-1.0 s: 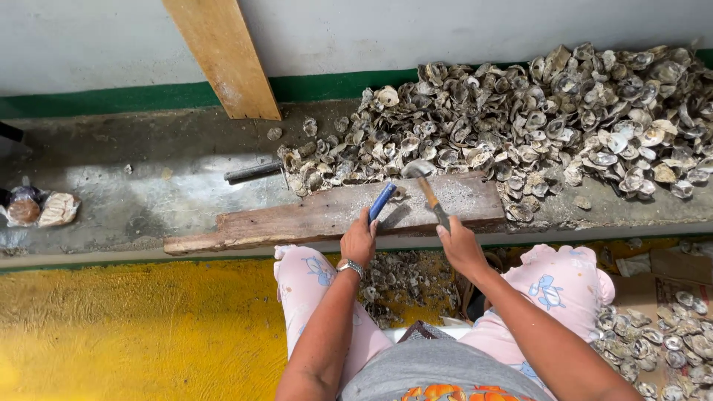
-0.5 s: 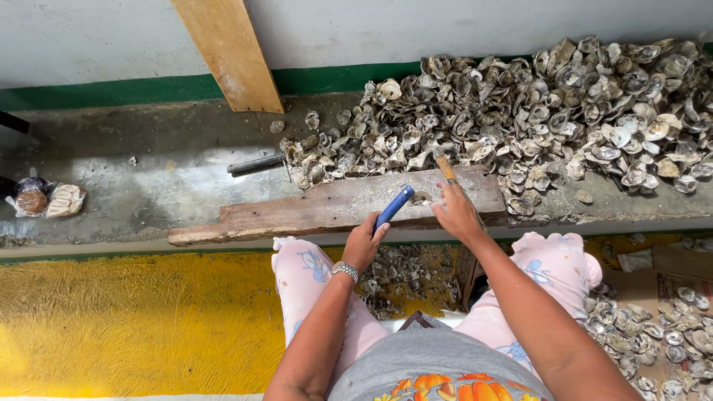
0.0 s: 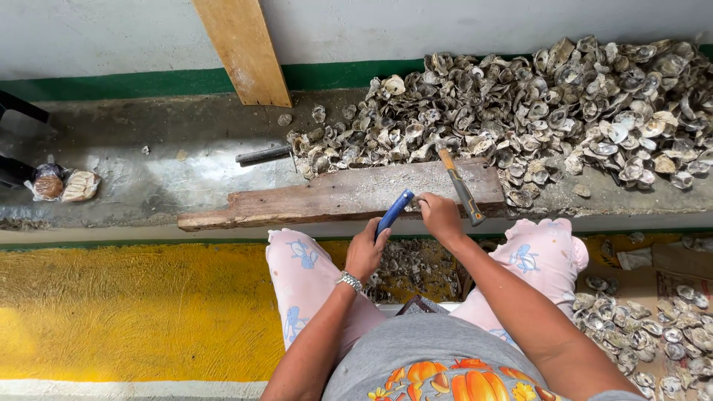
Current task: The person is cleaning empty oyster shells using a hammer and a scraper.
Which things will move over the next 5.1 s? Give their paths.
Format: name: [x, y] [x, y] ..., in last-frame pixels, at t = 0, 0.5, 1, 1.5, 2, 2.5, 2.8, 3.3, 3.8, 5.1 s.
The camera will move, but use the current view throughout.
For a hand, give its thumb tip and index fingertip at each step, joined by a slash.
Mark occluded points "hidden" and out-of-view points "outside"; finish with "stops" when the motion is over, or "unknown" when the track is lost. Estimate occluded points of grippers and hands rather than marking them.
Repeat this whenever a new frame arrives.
blue-handled scraper: [393, 212] [395, 210] [392, 212] [350, 198] [350, 200] [357, 194] [360, 191] [360, 192] [384, 196] [392, 198]
small gray oyster shell: [416, 203] [435, 201] [445, 196] hidden hidden hidden hidden hidden hidden hidden
left hand: [389, 229]/[383, 221] [390, 231]/[384, 219] [387, 229]/[381, 216] [357, 213]/[361, 214] [357, 213]/[361, 214] [363, 208]/[365, 208] [364, 205]/[365, 206] [366, 206]/[368, 207] [382, 210]/[376, 208] [388, 212]/[382, 208]
right hand: [420, 200]/[419, 197] [441, 198]/[445, 200] [451, 196]/[444, 192] [632, 344]/[646, 350] [605, 238]/[610, 239] [372, 159]/[371, 155] [343, 151]/[345, 138] [409, 187]/[403, 182] [465, 211]/[477, 188] [466, 207]/[475, 190]

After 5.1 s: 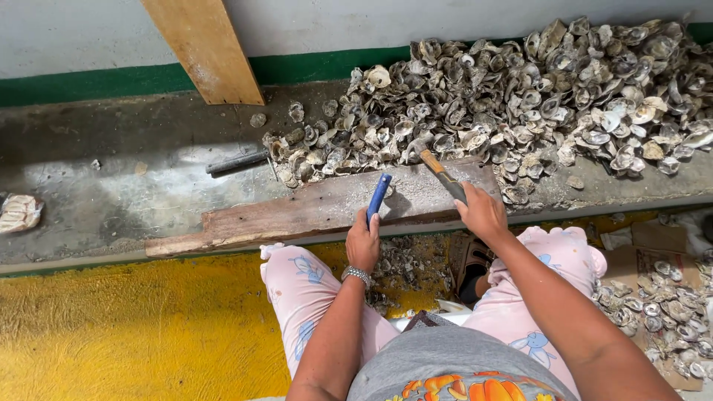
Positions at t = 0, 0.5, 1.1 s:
blue-handled scraper: [378, 197] [390, 199] [395, 208]
small gray oyster shell: [389, 192] [408, 195] [415, 201]
left hand: [375, 213]/[368, 208] [386, 219]/[380, 209] [388, 226]/[381, 212]
right hand: [455, 201]/[463, 182] [407, 201]/[402, 199] [418, 185]/[409, 204]

